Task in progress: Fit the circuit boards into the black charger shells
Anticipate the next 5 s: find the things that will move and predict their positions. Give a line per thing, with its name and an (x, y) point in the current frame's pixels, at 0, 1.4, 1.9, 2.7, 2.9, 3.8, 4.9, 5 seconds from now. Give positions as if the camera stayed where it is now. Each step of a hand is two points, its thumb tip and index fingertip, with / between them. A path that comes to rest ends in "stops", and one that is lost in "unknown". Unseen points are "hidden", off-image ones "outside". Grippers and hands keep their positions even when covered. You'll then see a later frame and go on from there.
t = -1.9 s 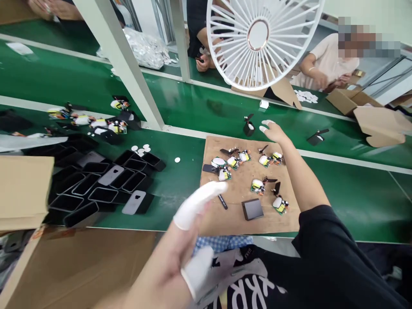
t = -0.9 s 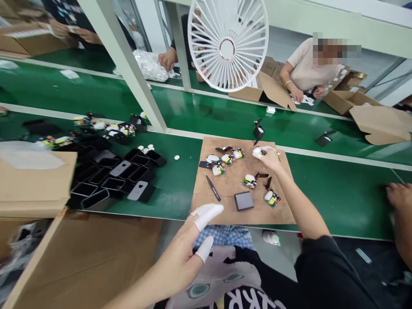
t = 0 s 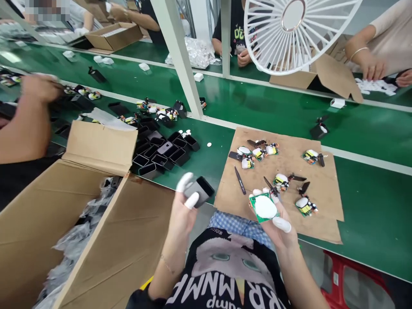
green circuit board with white pad and black cover: (265, 206) (293, 238) (295, 229) (264, 223) (264, 221) (264, 214) (254, 205) (250, 201)
black charger shell: (200, 191) (254, 210) (246, 209) (251, 213) (251, 212) (253, 207) (248, 202) (246, 199)
left hand: (198, 192)/(193, 174) (244, 208)/(254, 196) (252, 226)/(255, 191) (266, 228)/(269, 193) (267, 227)/(269, 191) (272, 224)/(266, 187) (256, 211)/(260, 182) (255, 208)/(255, 177)
right hand: (274, 218)/(266, 192) (320, 263)/(296, 216) (310, 260)/(299, 209) (251, 251)/(268, 228) (256, 241)/(270, 220) (264, 229)/(274, 206) (247, 220)/(253, 197) (237, 224)/(248, 190)

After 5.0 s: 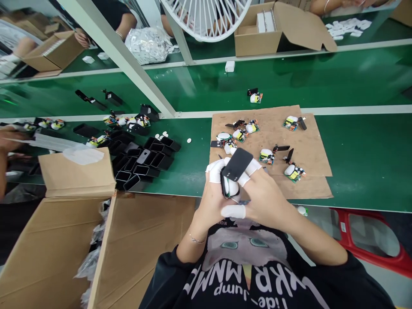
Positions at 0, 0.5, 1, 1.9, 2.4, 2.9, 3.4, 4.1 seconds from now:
green circuit board with white pad and black cover: (231, 185) (204, 161) (206, 154) (229, 175) hidden hidden hidden hidden
black charger shell: (225, 184) (204, 162) (205, 155) (225, 176) (220, 180) (209, 187) (199, 198) (186, 176)
green circuit board with white pad and black cover: (255, 96) (261, 91) (267, 112) (269, 129) stops
left hand: (237, 189)/(227, 160) (217, 165)/(202, 148) (219, 161)/(203, 135) (240, 186)/(229, 159) (211, 193)/(197, 173) (198, 179)/(207, 167) (183, 192)/(189, 176) (182, 182)/(183, 174)
right hand: (218, 210)/(224, 175) (258, 98)/(265, 89) (267, 116)/(274, 115) (223, 179)/(220, 153) (223, 183)/(225, 170) (208, 201)/(212, 170) (198, 212)/(198, 182) (241, 198)/(236, 183)

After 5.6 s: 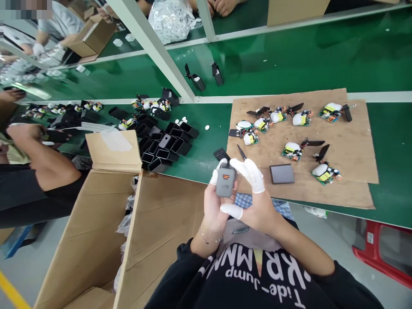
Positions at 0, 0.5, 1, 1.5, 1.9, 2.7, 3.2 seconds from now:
black charger shell: (225, 182) (238, 178) (234, 181) (209, 171) (207, 168) (194, 173) (230, 180)
left hand: (217, 172)/(230, 165) (232, 211)/(204, 191) (245, 195)/(224, 168) (216, 171)/(212, 157) (213, 169)/(209, 158) (201, 172)/(195, 162) (241, 188)/(216, 154)
right hand: (222, 204)/(237, 161) (257, 173)/(243, 159) (247, 176)/(227, 165) (248, 184)/(235, 175) (273, 183)/(255, 175) (281, 182)/(264, 176) (242, 184)/(233, 166)

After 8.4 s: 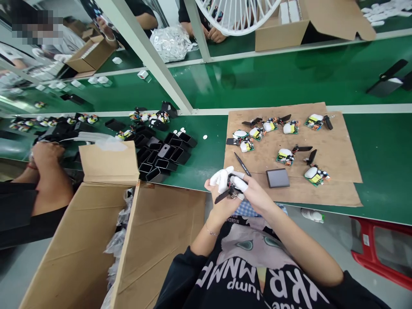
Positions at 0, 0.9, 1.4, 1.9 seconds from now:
black charger shell: (236, 184) (234, 191) (245, 200) (250, 203)
left hand: (243, 188)/(226, 171) (218, 184)/(235, 165) (234, 192)/(242, 188) (243, 199)/(247, 190)
right hand: (232, 180)/(225, 174) (252, 215)/(256, 172) (243, 207)/(258, 166) (247, 213)/(255, 172)

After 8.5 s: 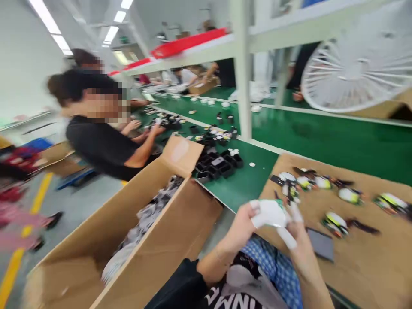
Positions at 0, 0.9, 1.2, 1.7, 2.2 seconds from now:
green circuit board with white pad and black cover: (272, 213) (289, 216) (300, 218) (292, 225) (292, 226)
left hand: (273, 219)/(276, 212) (277, 220)/(286, 209) (281, 235)/(276, 202) (283, 237)/(283, 205) (279, 235)/(274, 203)

